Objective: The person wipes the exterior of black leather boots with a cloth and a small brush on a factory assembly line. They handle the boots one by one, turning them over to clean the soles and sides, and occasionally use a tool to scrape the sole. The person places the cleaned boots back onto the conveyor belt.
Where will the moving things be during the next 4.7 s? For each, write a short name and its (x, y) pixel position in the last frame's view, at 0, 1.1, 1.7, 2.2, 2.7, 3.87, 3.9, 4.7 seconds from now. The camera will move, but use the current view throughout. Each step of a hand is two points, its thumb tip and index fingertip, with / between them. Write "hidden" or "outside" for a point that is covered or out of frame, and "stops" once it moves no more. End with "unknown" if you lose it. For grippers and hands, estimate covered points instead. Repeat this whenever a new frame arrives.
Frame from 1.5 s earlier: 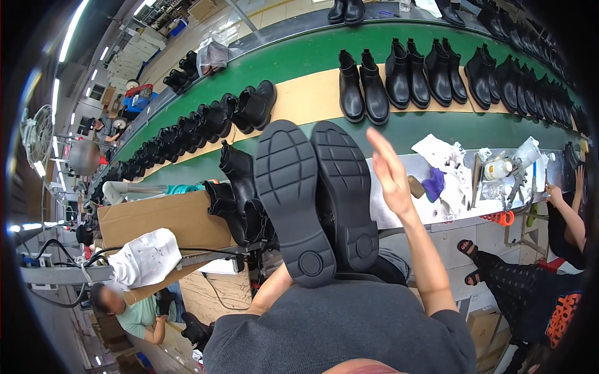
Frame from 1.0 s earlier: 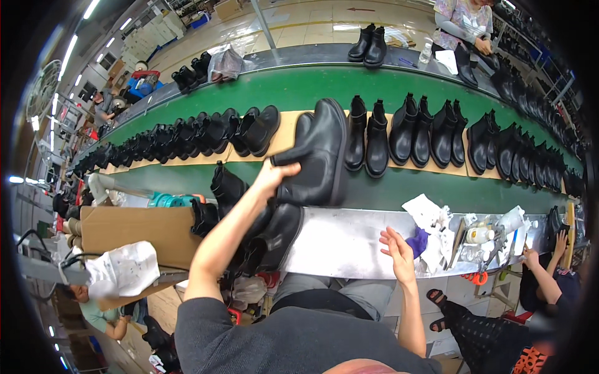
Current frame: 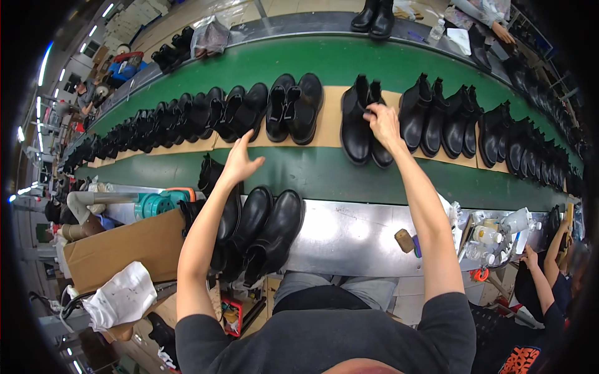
black leather ankle boot: (379, 131) (344, 218) (341, 226) (324, 233) (311, 251) (344, 190) (343, 190) (325, 228)
black leather ankle boot: (355, 122) (370, 231) (375, 242) (361, 248) (388, 255) (381, 196) (380, 196) (362, 237)
left hand: (261, 160)/(251, 129) (325, 199)/(331, 208) (321, 215)/(340, 224) (318, 223)/(344, 223) (325, 246)/(339, 239) (318, 209)/(341, 208) (318, 207)/(341, 207) (313, 229)/(318, 230)
right hand: (368, 116)/(367, 109) (389, 228)/(379, 229) (419, 245)/(392, 238) (395, 252)/(388, 233) (400, 243)/(379, 247) (403, 223)/(387, 218) (402, 220)/(388, 217) (372, 237)/(362, 238)

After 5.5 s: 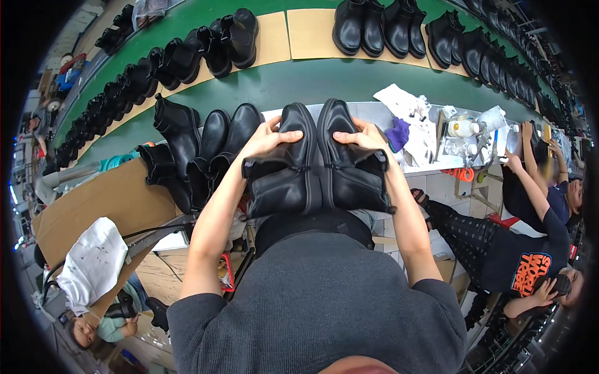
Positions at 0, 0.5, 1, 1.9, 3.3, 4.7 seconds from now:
black leather ankle boot: (285, 166) (288, 188) (294, 163) (293, 148) (315, 132) (300, 134)
black leather ankle boot: (351, 164) (360, 183) (367, 159) (366, 149) (349, 129) (348, 125)
spray gun with white cup: (488, 132) (488, 132) (488, 132) (488, 132) (485, 136) (414, 174)
left hand: (302, 134)/(294, 120) (297, 140)/(310, 142) (285, 134)/(310, 135) (304, 118)/(304, 98) (342, 98)/(317, 66) (339, 96)/(305, 69)
right hand: (335, 134)/(336, 121) (342, 139)/(332, 152) (364, 117)/(347, 125) (355, 100)/(338, 109) (472, 152)/(477, 152) (388, 209)/(386, 199)

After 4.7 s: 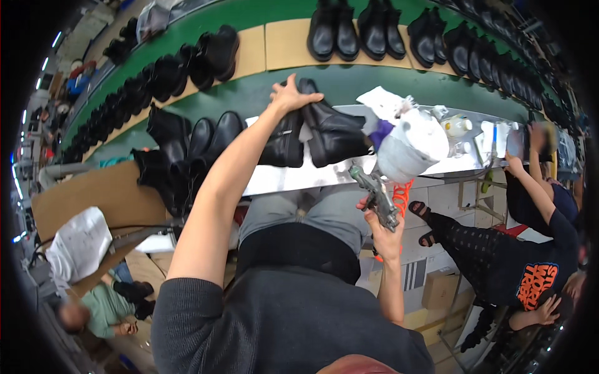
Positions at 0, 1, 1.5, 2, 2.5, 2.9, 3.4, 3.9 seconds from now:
black leather ankle boot: (284, 138) (292, 138) (295, 137) (295, 138) (297, 138) (295, 138) (282, 139) (281, 140)
spray gun with white cup: (393, 170) (372, 151) (371, 140) (362, 146) (351, 144) (346, 146) (466, 162) (504, 134)
left hand: (321, 99)/(290, 75) (325, 99)/(300, 73) (327, 98)/(301, 75) (328, 97)/(301, 75) (327, 97)/(302, 74) (327, 99)/(302, 73) (312, 105)/(288, 74) (314, 108)/(287, 77)
right hand: (367, 210)/(366, 200) (355, 198)/(364, 179) (357, 191)/(365, 173) (348, 198)/(357, 178) (344, 194)/(350, 175) (336, 201)/(343, 185) (421, 193)/(435, 187) (483, 145)/(485, 145)

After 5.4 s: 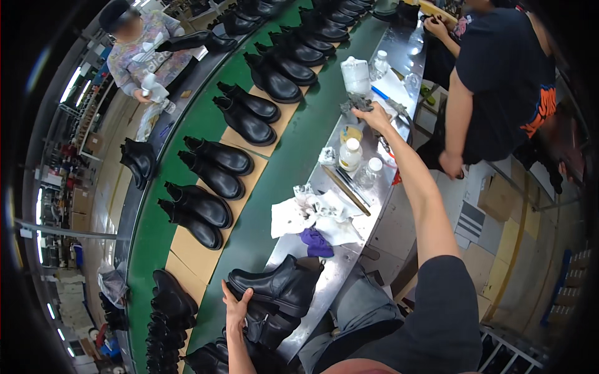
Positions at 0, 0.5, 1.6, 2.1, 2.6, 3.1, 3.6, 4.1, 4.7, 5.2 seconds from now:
black leather ankle boot: (271, 325) (272, 325) (271, 322) (266, 329) (259, 345) (244, 339) (249, 334) (251, 314) (220, 320) (179, 288)
black leather ankle boot: (279, 285) (279, 286) (300, 289) (294, 289) (289, 289) (271, 330) (274, 328) (278, 304) (221, 354) (199, 275)
left hand: (251, 292)/(220, 282) (253, 290)/(220, 281) (263, 327)/(260, 318) (268, 343)/(258, 328) (247, 351)/(239, 341) (253, 336)/(247, 337) (274, 329)/(264, 325) (274, 307)/(267, 302) (238, 346)/(236, 337) (185, 293)/(185, 288)
right hand: (351, 110)/(359, 111) (356, 118)/(362, 112) (306, 265)/(305, 262) (310, 285)/(302, 287) (311, 268)/(303, 259) (267, 293)/(264, 282) (272, 294)/(276, 287) (281, 278)/(291, 277) (282, 267)/(292, 279) (290, 265)/(314, 279)

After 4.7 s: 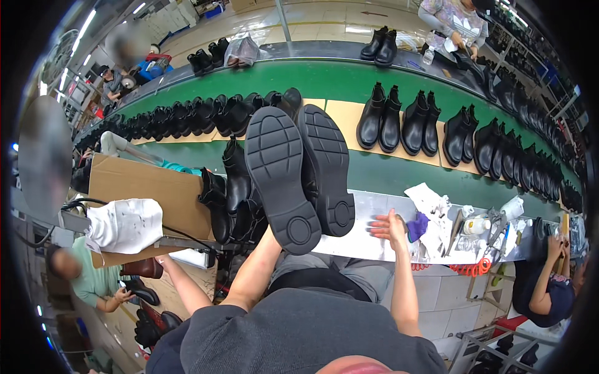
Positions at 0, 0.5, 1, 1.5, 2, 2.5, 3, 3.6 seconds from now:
black leather ankle boot: (327, 168) (330, 120) (307, 117) stops
black leather ankle boot: (281, 178) (349, 136) (329, 120) stops
black leather ankle boot: (390, 122) (390, 122) (390, 122) (371, 121) (327, 215) (351, 187) (330, 189) (319, 212)
black leather ankle boot: (371, 118) (371, 118) (371, 118) (358, 138) (356, 208) (360, 224) (351, 209) (385, 227)
left hand: (304, 192)/(314, 188) (330, 127)/(331, 126) (325, 165)/(328, 152) (306, 196)/(307, 191) (314, 191)/(321, 200) (308, 183)/(333, 197) (326, 191)/(344, 197) (332, 222)/(341, 215)
right hand: (394, 208)/(376, 220) (387, 214)/(376, 237) (380, 122)/(390, 103) (375, 143)/(378, 138) (389, 208)/(386, 202) (379, 216)/(360, 217) (403, 209)/(371, 209) (375, 229)/(373, 220)

